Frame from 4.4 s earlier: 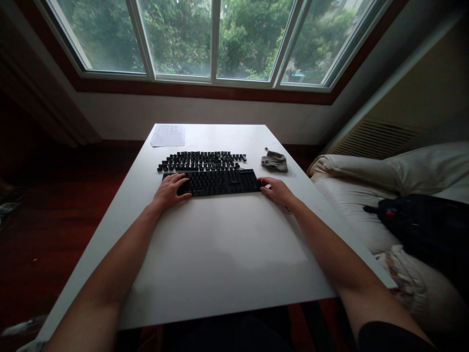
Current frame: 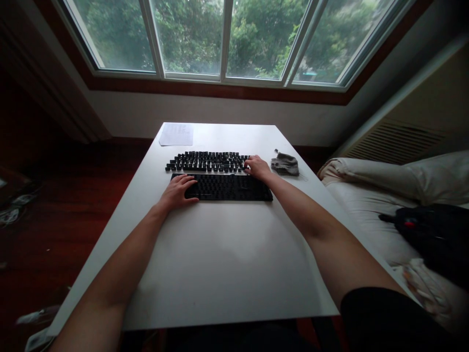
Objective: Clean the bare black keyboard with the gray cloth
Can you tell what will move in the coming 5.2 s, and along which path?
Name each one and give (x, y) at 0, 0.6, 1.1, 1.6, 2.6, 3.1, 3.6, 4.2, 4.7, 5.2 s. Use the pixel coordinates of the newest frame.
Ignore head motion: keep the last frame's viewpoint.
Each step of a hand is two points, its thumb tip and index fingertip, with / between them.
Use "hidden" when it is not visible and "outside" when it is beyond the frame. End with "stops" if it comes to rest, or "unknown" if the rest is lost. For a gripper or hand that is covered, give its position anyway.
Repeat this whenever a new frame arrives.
black keycap: (247, 166) (256, 178) (259, 191) (259, 192) (258, 191) (258, 193) (260, 196) hidden hidden hidden
right hand: (246, 170)/(246, 168) (257, 180)/(256, 179) (261, 194)/(259, 194) (261, 195)/(258, 194) (260, 193)/(258, 194) (263, 199)/(257, 193) (260, 205)/(258, 194) (260, 207)/(256, 197) (253, 183)/(250, 179) (239, 173)/(240, 168)

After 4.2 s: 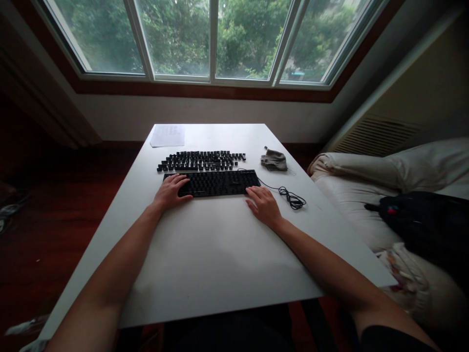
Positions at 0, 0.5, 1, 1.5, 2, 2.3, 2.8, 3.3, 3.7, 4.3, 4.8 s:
black keycap: hidden hidden (228, 164) (231, 162) (238, 176) (241, 183) (240, 185) stops
right hand: (248, 201)/(245, 191) (241, 178)/(238, 175) (229, 170)/(229, 165) (232, 166)/(232, 164) (240, 179)/(237, 175) (243, 186)/(241, 183) (241, 188)/(240, 186) stops

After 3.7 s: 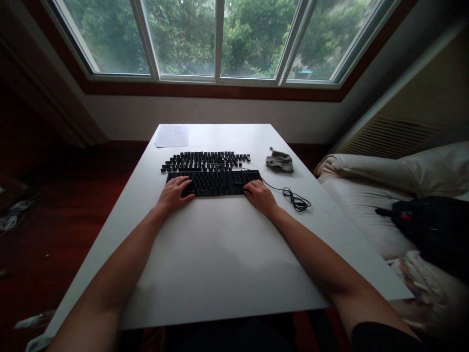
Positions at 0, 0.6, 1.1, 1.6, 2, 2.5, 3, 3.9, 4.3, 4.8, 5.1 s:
black keycap: hidden hidden hidden hidden hidden (231, 165) (227, 164) (235, 183) (236, 185) (241, 182) (241, 186)
right hand: (247, 192)/(243, 191) (246, 193)/(243, 195) (247, 191)/(244, 193) (247, 191)/(243, 190) (243, 184)/(240, 182) (231, 167)/(232, 166) (228, 167)/(229, 166) (237, 186)/(236, 185) (239, 189)/(234, 186) (245, 186)/(241, 183) (244, 190)/(241, 188)

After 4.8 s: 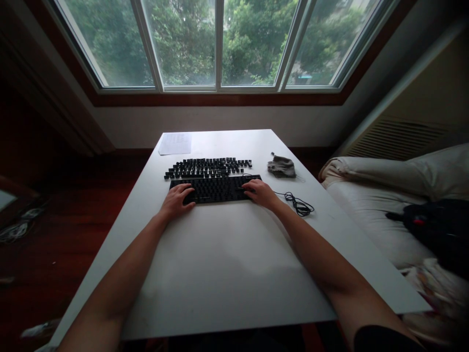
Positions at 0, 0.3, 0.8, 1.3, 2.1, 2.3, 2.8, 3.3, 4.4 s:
right hand: (246, 192)/(242, 189) (245, 196)/(242, 194) (245, 196)/(243, 195) (245, 196)/(243, 199) (242, 197)/(242, 198) (241, 196)/(241, 198) (233, 175)/(232, 173) (228, 175)/(226, 171) (227, 174)/(225, 172)

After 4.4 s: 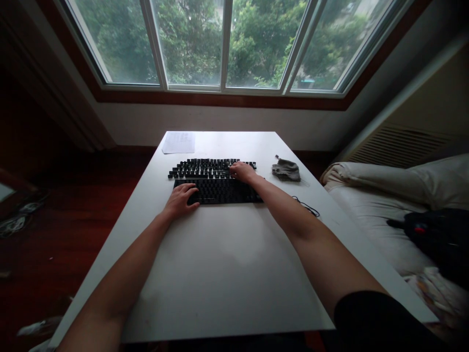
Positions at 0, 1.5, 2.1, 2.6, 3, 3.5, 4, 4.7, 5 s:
black keycap: (231, 170) (242, 195) (240, 195) (240, 198) (240, 199) (239, 201) hidden hidden hidden
right hand: (233, 176)/(232, 174) (244, 199)/(243, 198) (244, 200)/(242, 199) (243, 200)/(241, 200) (244, 204)/(240, 201) (242, 207)/(238, 207) (234, 181)/(233, 181) (226, 178)/(226, 176) (226, 177)/(226, 176)

